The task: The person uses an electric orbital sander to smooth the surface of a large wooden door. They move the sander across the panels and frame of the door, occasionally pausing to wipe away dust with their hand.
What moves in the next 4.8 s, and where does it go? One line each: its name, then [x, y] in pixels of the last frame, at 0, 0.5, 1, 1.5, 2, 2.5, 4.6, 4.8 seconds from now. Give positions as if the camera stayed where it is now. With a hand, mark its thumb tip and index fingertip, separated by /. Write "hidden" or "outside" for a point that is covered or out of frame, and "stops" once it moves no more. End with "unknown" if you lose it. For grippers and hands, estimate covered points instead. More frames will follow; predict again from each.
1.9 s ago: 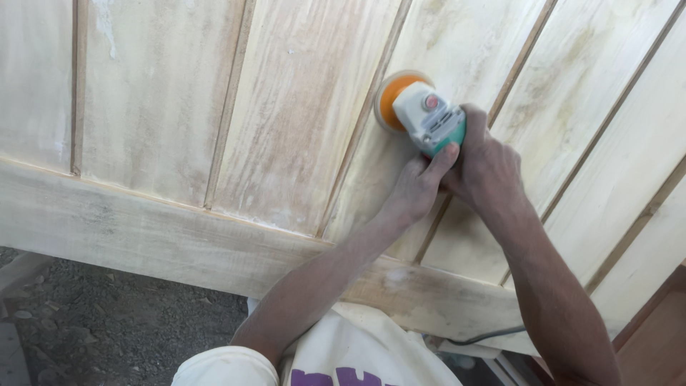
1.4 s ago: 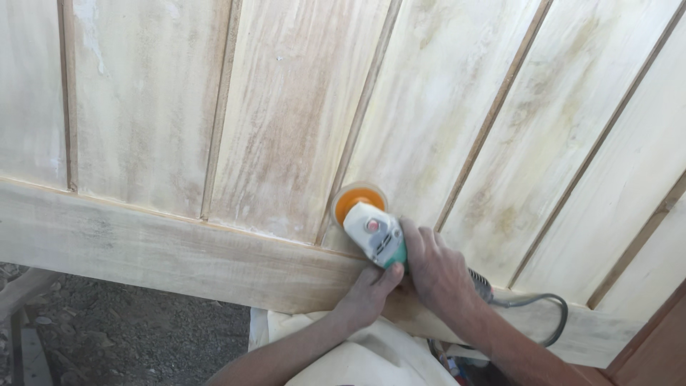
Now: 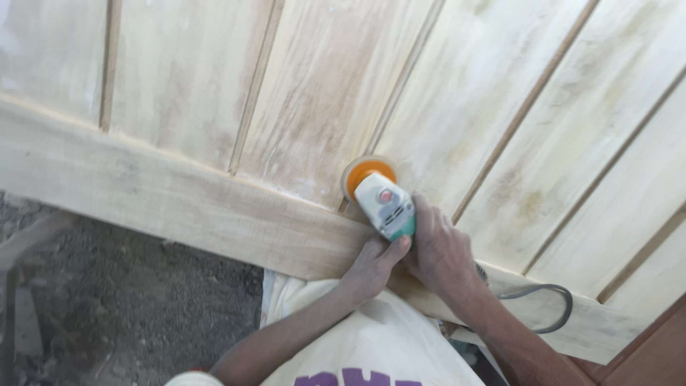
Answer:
teal and grey electric sander with orange disc: [398, 220] [415, 200] [512, 57] outside [542, 25] [445, 202] hidden [589, 74]
left hand: [407, 238]/[414, 232] [427, 218]/[431, 214] [529, 68]/[507, 98] outside [390, 1]/outside [389, 64]/[397, 11] [467, 178]/[478, 115] [449, 237]/[457, 184]
right hand: [404, 248]/[420, 195] [423, 227]/[444, 173] [497, 98]/[548, 33] outside [524, 63]/outside [451, 231]/[470, 180] unknown

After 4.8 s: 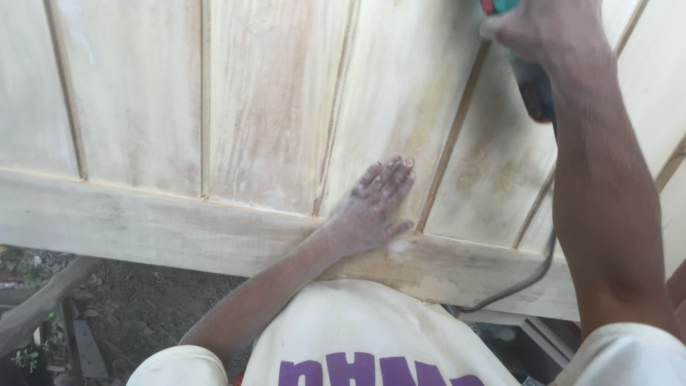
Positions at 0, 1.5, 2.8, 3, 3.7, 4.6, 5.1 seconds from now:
teal and grey electric sander with orange disc: [517, 38] [365, 219] [337, 240] [348, 242] [452, 209] outside outside
left hand: [410, 225]/[409, 172] [361, 232]/[376, 211] [333, 259]/[344, 234] [344, 262]/[354, 236] [361, 206]/[358, 150] [442, 58]/outside [431, 232]/[433, 191]
right hand: [488, 39]/outside [372, 246]/[382, 193] [340, 264]/[354, 218] [347, 267]/[363, 221] [437, 234]/[474, 189] outside [457, 16]/outside

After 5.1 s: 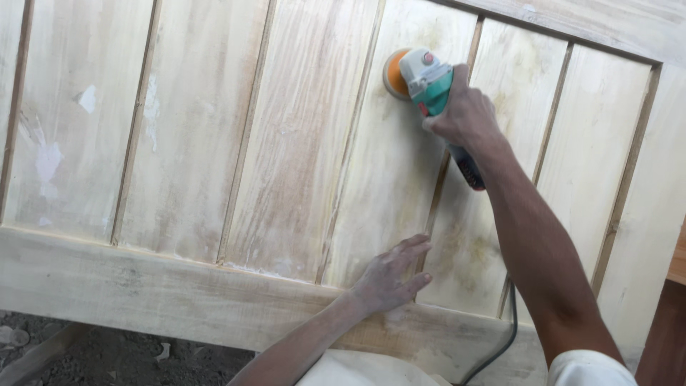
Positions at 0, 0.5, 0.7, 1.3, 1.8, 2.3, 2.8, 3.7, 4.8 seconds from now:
teal and grey electric sander with orange disc: [435, 90] [379, 211] [366, 242] [319, 288] [273, 279] [215, 270] [313, 293] [242, 259] [328, 284]
left hand: [427, 277]/[426, 244] [374, 242]/[382, 232] [359, 263]/[372, 255] [318, 308]/[330, 294] [279, 295]/[292, 290] [221, 281]/[243, 273] [316, 311]/[327, 303] [242, 271]/[265, 265] [327, 298]/[341, 287]
right hand: [431, 124]/[456, 77] [373, 240]/[393, 191] [357, 262]/[378, 220] [328, 312]/[330, 265] [281, 304]/[280, 259] [229, 295]/[225, 251] [320, 319]/[324, 270] [246, 287]/[246, 235] [332, 308]/[340, 258]

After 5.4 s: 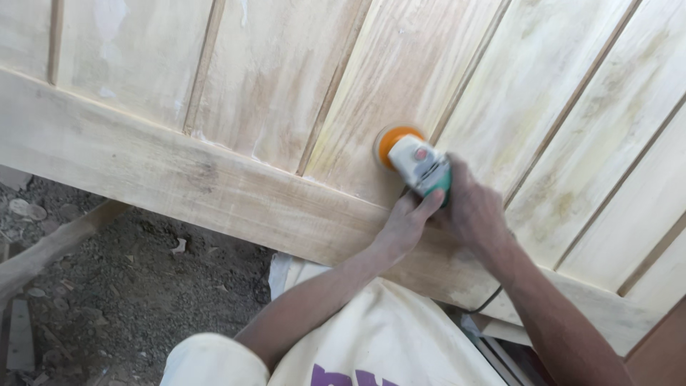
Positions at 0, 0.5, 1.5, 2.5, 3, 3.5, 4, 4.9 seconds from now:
teal and grey electric sander with orange disc: [432, 179] [426, 191] outside outside outside outside outside outside
left hand: [440, 195]/[440, 186] [438, 202]/[439, 190] outside outside outside outside outside outside
right hand: [428, 212]/[454, 158] [438, 210]/[450, 164] outside outside outside outside outside outside

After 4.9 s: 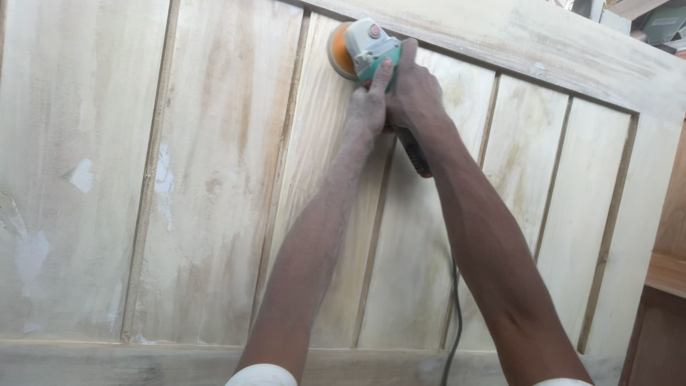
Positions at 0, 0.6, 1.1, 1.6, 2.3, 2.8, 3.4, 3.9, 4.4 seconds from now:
teal and grey electric sander with orange disc: [381, 64] [369, 167] [373, 69] [351, 156] [367, 87] [387, 69] [386, 131] [371, 103] [337, 270]
left hand: [386, 63]/[391, 90] [380, 169]/[382, 162] [378, 78]/[377, 96] [358, 161]/[358, 149] [368, 86]/[368, 105] [389, 74]/[388, 100] [390, 133]/[389, 143] [376, 109]/[377, 122] [337, 290]/[348, 268]
right hand: [372, 85]/[407, 53] [369, 186]/[390, 145] [367, 98]/[394, 63] [358, 175]/[366, 133] [358, 106]/[387, 72] [374, 95]/[408, 65] [376, 151]/[409, 115] [358, 135]/[390, 93] [337, 304]/[348, 245]

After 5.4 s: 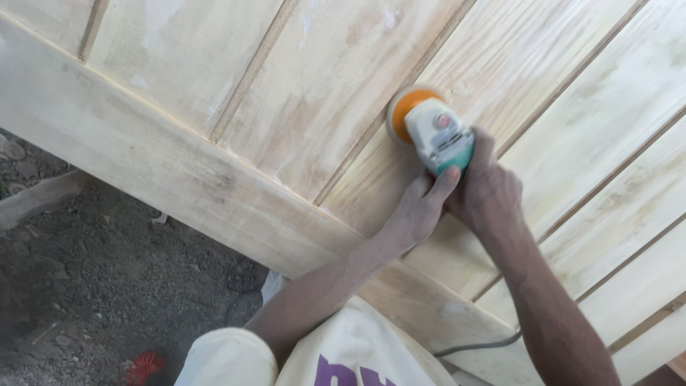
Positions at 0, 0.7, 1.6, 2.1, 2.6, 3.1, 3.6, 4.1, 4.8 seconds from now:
teal and grey electric sander with orange disc: [451, 152] [405, 215] [373, 237] [393, 210] [444, 146] [504, 77] [562, 10] outside [470, 159]
left hand: [451, 175]/[449, 170] [405, 236]/[414, 232] [379, 254]/[388, 244] [398, 226]/[404, 221] [447, 158]/[445, 158] [513, 84]/[497, 98] [582, 10]/[547, 52] outside/[594, 13] [485, 173]/[474, 172]
right hand: [434, 186]/[476, 135] [403, 243]/[427, 192] [382, 263]/[400, 214] [397, 235]/[421, 185] [430, 166]/[468, 125] [485, 99]/[533, 57] [540, 41]/outside [589, 2]/outside [473, 176]/[508, 121]

